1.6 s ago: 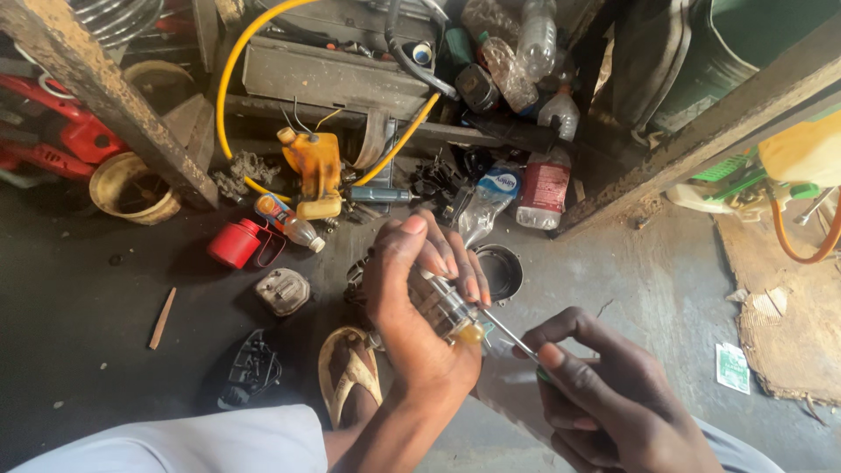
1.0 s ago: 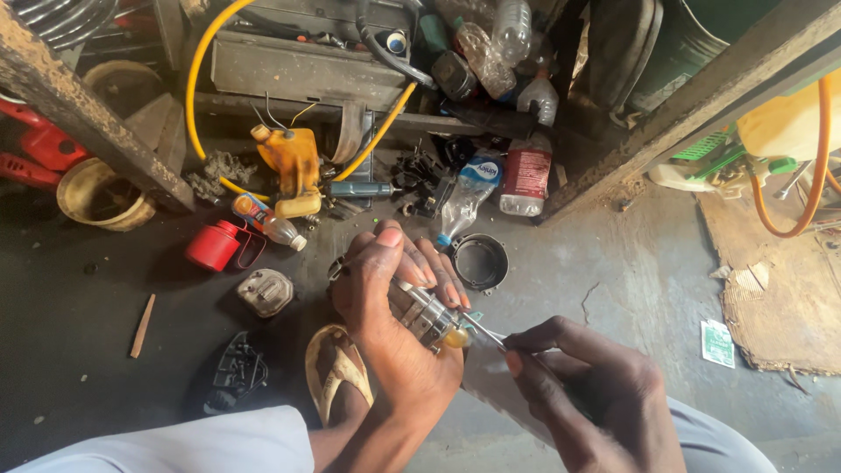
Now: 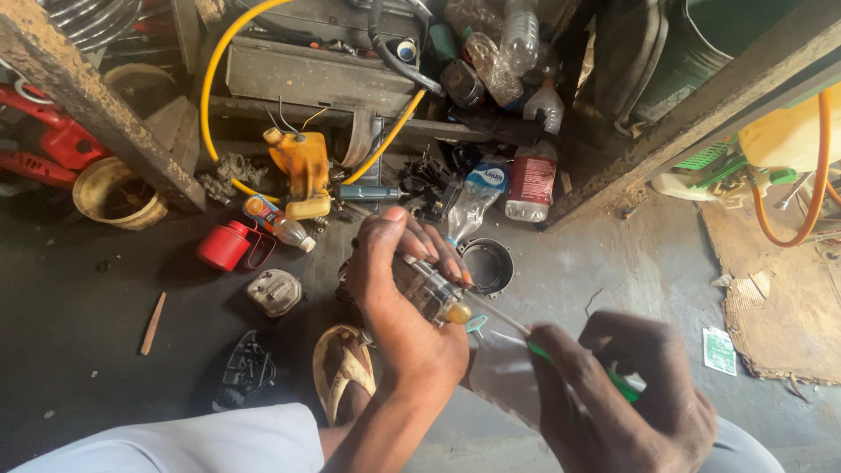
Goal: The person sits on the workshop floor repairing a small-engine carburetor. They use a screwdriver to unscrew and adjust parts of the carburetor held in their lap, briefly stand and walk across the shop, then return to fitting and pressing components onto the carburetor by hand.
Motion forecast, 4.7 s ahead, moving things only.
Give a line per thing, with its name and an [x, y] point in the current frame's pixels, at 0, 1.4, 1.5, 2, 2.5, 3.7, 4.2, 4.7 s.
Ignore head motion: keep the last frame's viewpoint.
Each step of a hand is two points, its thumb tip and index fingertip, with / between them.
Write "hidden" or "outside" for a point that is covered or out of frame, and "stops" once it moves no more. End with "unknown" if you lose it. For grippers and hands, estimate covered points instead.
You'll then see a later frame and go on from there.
green-handled screwdriver: [549, 349] [529, 346] [529, 345] [535, 340] [521, 337] [524, 340] [516, 336] [514, 340]
right hand: [530, 338]/[545, 322] [515, 345]/[519, 316] [515, 344]/[521, 315] [524, 339]/[533, 322] [529, 338]/[532, 331] [519, 342]/[531, 323] [522, 334]/[532, 348] [505, 344]/[522, 344]

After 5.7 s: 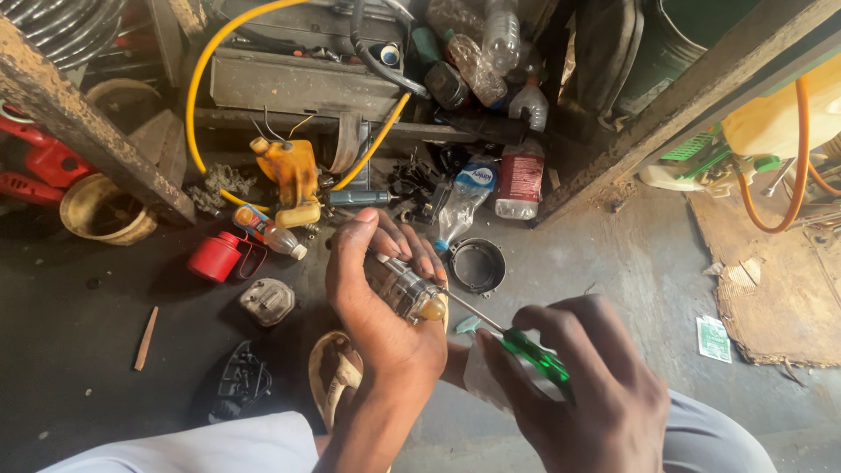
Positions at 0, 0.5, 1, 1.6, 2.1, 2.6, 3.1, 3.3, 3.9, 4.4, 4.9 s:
right hand: [498, 340]/[524, 323] [497, 341]/[515, 321] [502, 337]/[522, 322] [500, 334]/[517, 315] [508, 329]/[522, 335] [507, 332]/[517, 340] [490, 339]/[508, 342] [499, 332]/[525, 349] [507, 332]/[512, 313] stops

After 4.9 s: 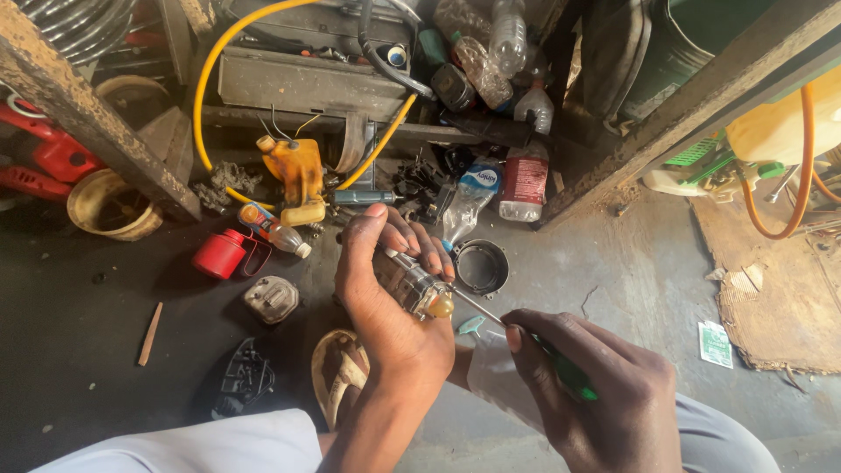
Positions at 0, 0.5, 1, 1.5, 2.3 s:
green-handled screwdriver: [528, 339] [537, 337] [531, 331] [508, 333] [508, 338]
left hand: [371, 216]/[389, 248] [377, 218]/[395, 250] [373, 218]/[388, 248] [356, 215]/[372, 252] [359, 218]/[373, 252]
right hand: [516, 338]/[517, 319] [518, 332]/[521, 319] [515, 332]/[530, 317] [501, 336]/[515, 334] [500, 348]/[504, 321]

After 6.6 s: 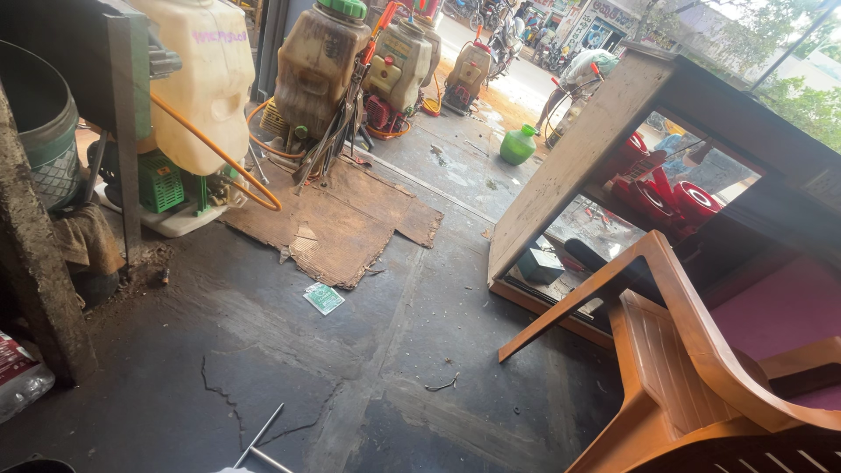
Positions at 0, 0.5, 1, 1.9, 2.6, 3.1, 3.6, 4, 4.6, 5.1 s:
green-handled screwdriver: hidden hidden hidden [150, 397] [150, 399] [148, 405] [279, 341] [438, 400] outside outside
carburetor cover with amber primer bulb: hidden hidden hidden outside outside outside [194, 351] [414, 388] hidden hidden

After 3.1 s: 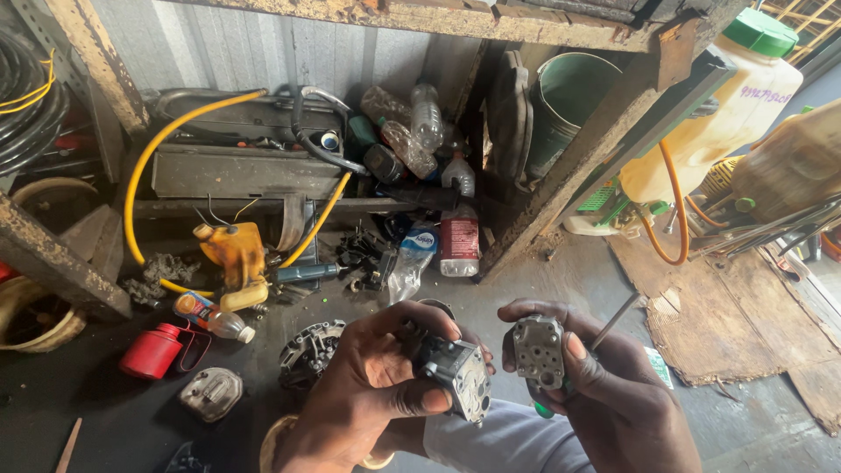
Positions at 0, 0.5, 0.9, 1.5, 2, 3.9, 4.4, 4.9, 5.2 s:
metal carburetor body: [455, 376] [344, 381] [286, 373] [222, 364] [181, 358] hidden hidden [254, 329] [335, 308]
green-handled screwdriver: [591, 349] [794, 412] outside outside [465, 414] [415, 460] outside outside outside
carburetor cover with amber primer bulb: [539, 351] [757, 364] outside hidden hidden [465, 388] stops
small perforated metal plate: hidden hidden [422, 416] [422, 416] [422, 416] [412, 436] outside outside outside
left hand: [448, 408]/[453, 332] [330, 388]/[348, 325] unknown
right hand: [571, 342]/[519, 317] [824, 401]/[759, 314] outside outside [454, 407]/[464, 394] [400, 443]/[410, 443] outside outside outside

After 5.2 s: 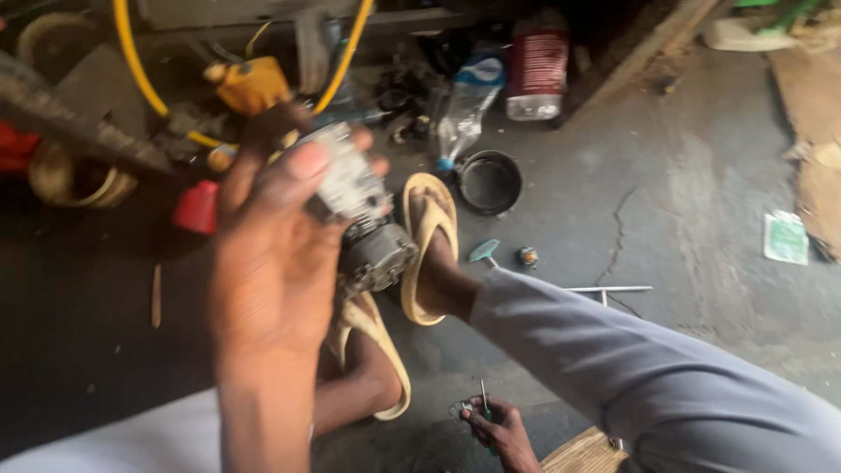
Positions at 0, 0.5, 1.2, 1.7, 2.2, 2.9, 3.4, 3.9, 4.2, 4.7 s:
metal carburetor body: [339, 173] [347, 166] [352, 163] [347, 163] [339, 168] [331, 169] [329, 170] stops
green-handled screwdriver: [486, 407] [477, 397] [470, 403] [473, 401] [470, 390] [473, 403] [473, 391] [476, 390] [487, 403] [476, 415]
small perforated metal plate: [460, 410] [444, 393] [428, 413] [431, 406] [430, 387] [419, 399] [429, 382] [431, 380] [427, 394] [416, 415]
left hand: [298, 178]/[301, 135] [311, 148]/[313, 117] [321, 142]/[324, 121] [312, 154]/[324, 133] [304, 161]/[316, 143] [292, 169]/[297, 152] [293, 176]/[295, 153] [296, 179]/[300, 155] [289, 178]/[296, 155] [284, 177]/[295, 158]
right hand: [458, 405]/[460, 402] [451, 401]/[454, 400] [441, 421]/[437, 405] [441, 414]/[441, 394] [443, 397]/[435, 376] [435, 411]/[424, 386] [445, 395]/[433, 375] [443, 398]/[436, 376] [435, 415]/[439, 381] [430, 427]/[423, 402]

